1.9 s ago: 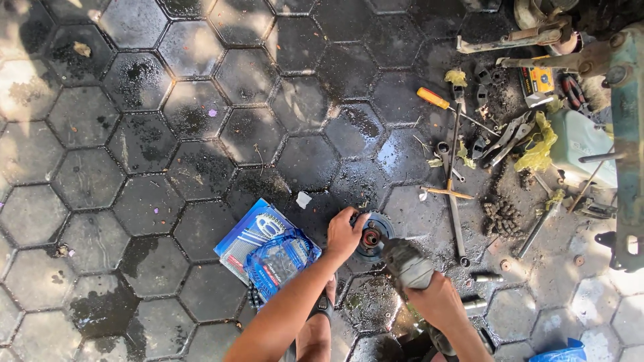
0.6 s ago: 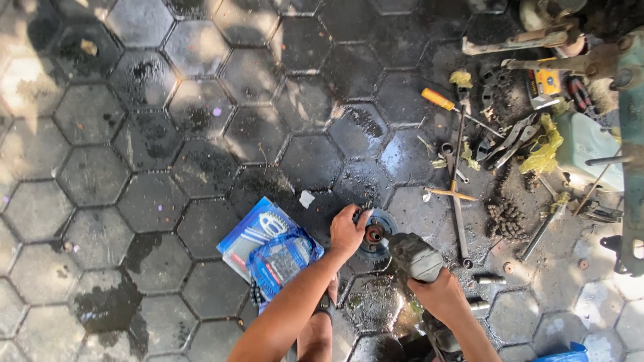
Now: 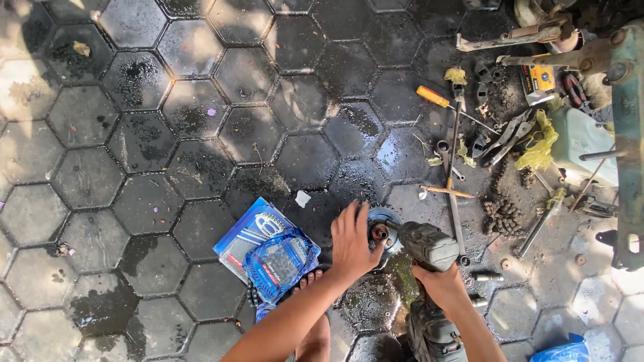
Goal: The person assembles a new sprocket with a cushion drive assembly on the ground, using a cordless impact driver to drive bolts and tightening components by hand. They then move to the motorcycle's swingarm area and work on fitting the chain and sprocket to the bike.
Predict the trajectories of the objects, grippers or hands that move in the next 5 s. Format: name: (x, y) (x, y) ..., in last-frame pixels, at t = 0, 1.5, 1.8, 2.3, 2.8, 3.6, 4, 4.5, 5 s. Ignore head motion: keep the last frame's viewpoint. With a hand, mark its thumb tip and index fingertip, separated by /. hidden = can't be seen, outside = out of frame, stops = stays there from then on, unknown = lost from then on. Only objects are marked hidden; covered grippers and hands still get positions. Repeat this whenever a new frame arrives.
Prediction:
cordless impact driver: (429, 247) (416, 263) (415, 265) (418, 261) (431, 267) (415, 277) (404, 270) (402, 270) (410, 265)
left hand: (381, 240)/(366, 207) (378, 207)/(370, 204) (379, 206)/(372, 205) (366, 211)/(362, 212) (396, 255)/(400, 235) (384, 263)/(386, 249) (374, 222)/(371, 207) (375, 213)/(367, 211) (371, 209)/(364, 207)
right hand: (414, 270)/(427, 262) (414, 285)/(429, 285) (412, 288)/(432, 285) (412, 283)/(432, 281) (419, 290)/(424, 276) (407, 301)/(413, 294) (402, 294)/(427, 289) (399, 294)/(421, 294) (403, 286)/(417, 291)

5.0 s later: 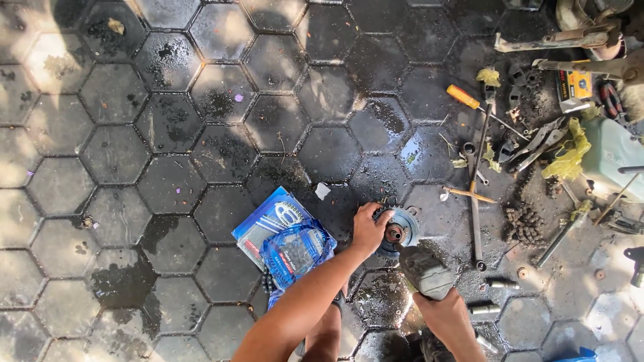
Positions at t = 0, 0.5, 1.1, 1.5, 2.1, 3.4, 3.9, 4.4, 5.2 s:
cordless impact driver: (427, 273) (440, 276) (475, 335) (507, 310) (504, 238) (506, 236) (502, 322) (433, 310) (424, 275)
sprocket and hub assembly: (394, 232) (394, 234) (405, 237) (407, 238) (390, 237) (424, 232) (406, 240) (396, 234) (393, 234)
left hand: (392, 212)/(384, 210) (390, 214)/(381, 211) (427, 285)/(448, 258) (413, 273)/(429, 216) (360, 234)/(389, 220) (426, 246)/(422, 196) (409, 271)/(420, 213) (407, 266)/(412, 243) (400, 260)/(405, 250)
right hand: (418, 293)/(432, 299) (429, 300)/(440, 297) (443, 338)/(446, 326) (478, 293)/(481, 287) (482, 222)/(493, 213) (480, 224)/(482, 219) (466, 301)/(463, 297) (422, 322)/(428, 308) (421, 299)/(442, 297)

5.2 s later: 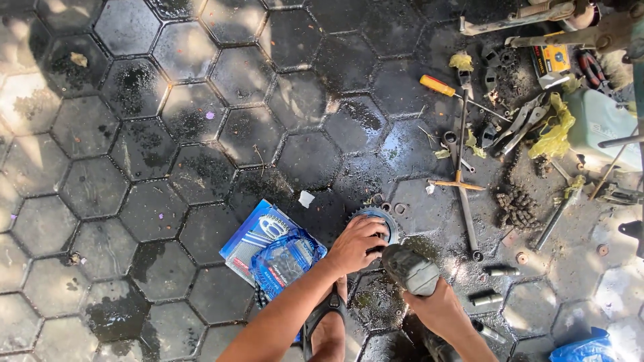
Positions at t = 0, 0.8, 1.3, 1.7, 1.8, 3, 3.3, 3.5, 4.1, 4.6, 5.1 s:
cordless impact driver: (410, 269) (422, 271) (425, 274) (429, 271) (430, 272) (434, 272) (427, 275) (421, 276) (426, 271) (427, 270) (429, 259)
left hand: (382, 258)/(385, 247) (382, 213)/(370, 209) (383, 213)/(371, 211) (383, 212)/(372, 209) (383, 212)/(372, 208) (391, 269)/(392, 256) (385, 266)/(386, 252) (377, 266)/(388, 252) (391, 211)/(377, 209) (388, 209)/(374, 206) (356, 219)/(353, 229)
right hand: (408, 295)/(431, 289) (420, 294)/(435, 288) (423, 296)/(436, 285) (424, 295)/(438, 288) (424, 296)/(439, 288) (431, 302)/(441, 289) (418, 301)/(425, 289) (415, 299)/(430, 289) (420, 297)/(430, 288) (419, 296)/(429, 287) (423, 286)/(433, 276)

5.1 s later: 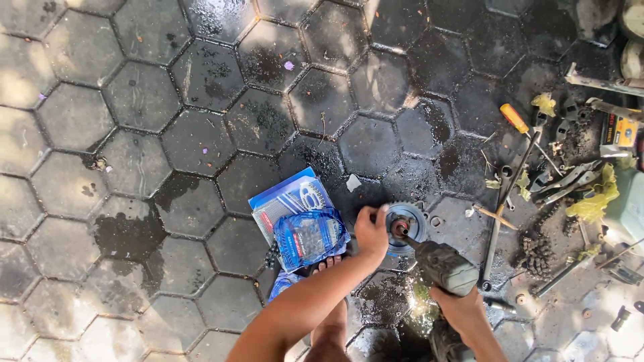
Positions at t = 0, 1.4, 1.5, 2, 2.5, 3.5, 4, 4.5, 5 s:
cordless impact driver: (446, 267) (439, 280) (440, 278) (442, 278) (442, 279) (441, 277) (436, 280) (434, 272) (428, 273)
sprocket and hub assembly: (401, 227) (415, 229) (416, 230) (412, 229) (411, 231) (413, 229) (413, 231) (412, 226) (409, 226)
left hand: (392, 209)/(382, 217) (412, 245)/(427, 236) (418, 224)/(427, 209) (429, 210)/(414, 200) (424, 210)/(409, 202) (409, 259)/(417, 247) (405, 261)/(410, 252) (408, 230)/(413, 211) (423, 209)/(407, 199)
right hand: (434, 290)/(443, 283) (430, 298)/(443, 296) (431, 297)/(445, 295) (433, 299)/(447, 293) (432, 299)/(447, 294) (425, 298)/(433, 290) (425, 299)/(439, 290) (422, 293)/(431, 291) (420, 292)/(434, 293)

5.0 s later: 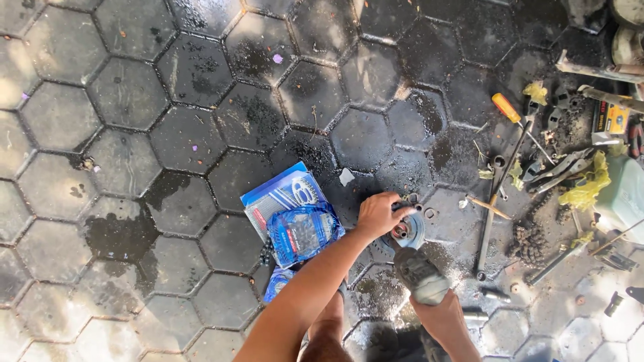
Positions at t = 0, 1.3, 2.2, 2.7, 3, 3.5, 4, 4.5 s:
cordless impact driver: (421, 276) (411, 273) (406, 273) (405, 276) (404, 289) outside outside outside
sprocket and hub assembly: (401, 230) (400, 231) (397, 233) (407, 234) (415, 240) (471, 270) (402, 228) (433, 239)
left hand: (415, 213)/(399, 203) (410, 212)/(395, 205) (408, 212)/(392, 204) (388, 234)/(405, 220) (386, 263)/(408, 258) (550, 335)/(584, 350) (389, 211)/(383, 198) (423, 249)/(428, 235)
right hand: (412, 295)/(427, 295) (405, 295)/(424, 292) (399, 294)/(421, 289) (397, 296)/(414, 289) (404, 315)/(415, 284) (490, 344)/(501, 342) outside outside

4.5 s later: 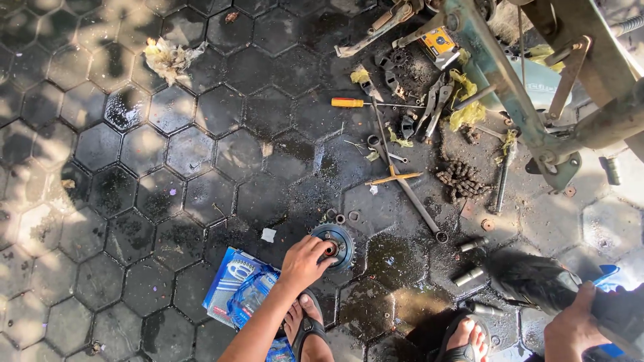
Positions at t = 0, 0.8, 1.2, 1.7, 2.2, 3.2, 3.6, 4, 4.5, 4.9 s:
cordless impact driver: (589, 305) (577, 314) (581, 312) (583, 321) (540, 289) stops
sprocket and hub assembly: (329, 247) (327, 248) (322, 248) (323, 248) (322, 251) (320, 257) stops
small dark metal nut: (331, 214) (331, 214) (331, 214) (331, 214) (331, 214) (317, 212) (307, 250) (304, 257) (299, 257) (304, 260)
small dark metal nut: (340, 218) (340, 218) (340, 218) (340, 218) (340, 218) (340, 218) (340, 218) (332, 217) (334, 250) (325, 259)
thin metal ring nut: (354, 215) (354, 215) (354, 215) (354, 215) (354, 215) (341, 216) (347, 254) hidden hidden hidden
left hand: (335, 259)/(329, 246) (325, 256)/(325, 248) (319, 256)/(320, 247) (323, 256)/(321, 246) (321, 260)/(322, 250) (317, 215)/(314, 207) (304, 248)/(304, 244) (302, 256)/(302, 253) (294, 257)/(294, 253) (300, 260)/(299, 256)
right hand: (582, 294)/(616, 294) (524, 306)/(562, 319) (551, 290)/(582, 298) (544, 299)/(581, 310) (428, 294)/(436, 293) (331, 220)/(336, 213) (350, 251)/(347, 247) (331, 221)/(331, 209) (332, 250)/(334, 243) (323, 260)/(325, 255)

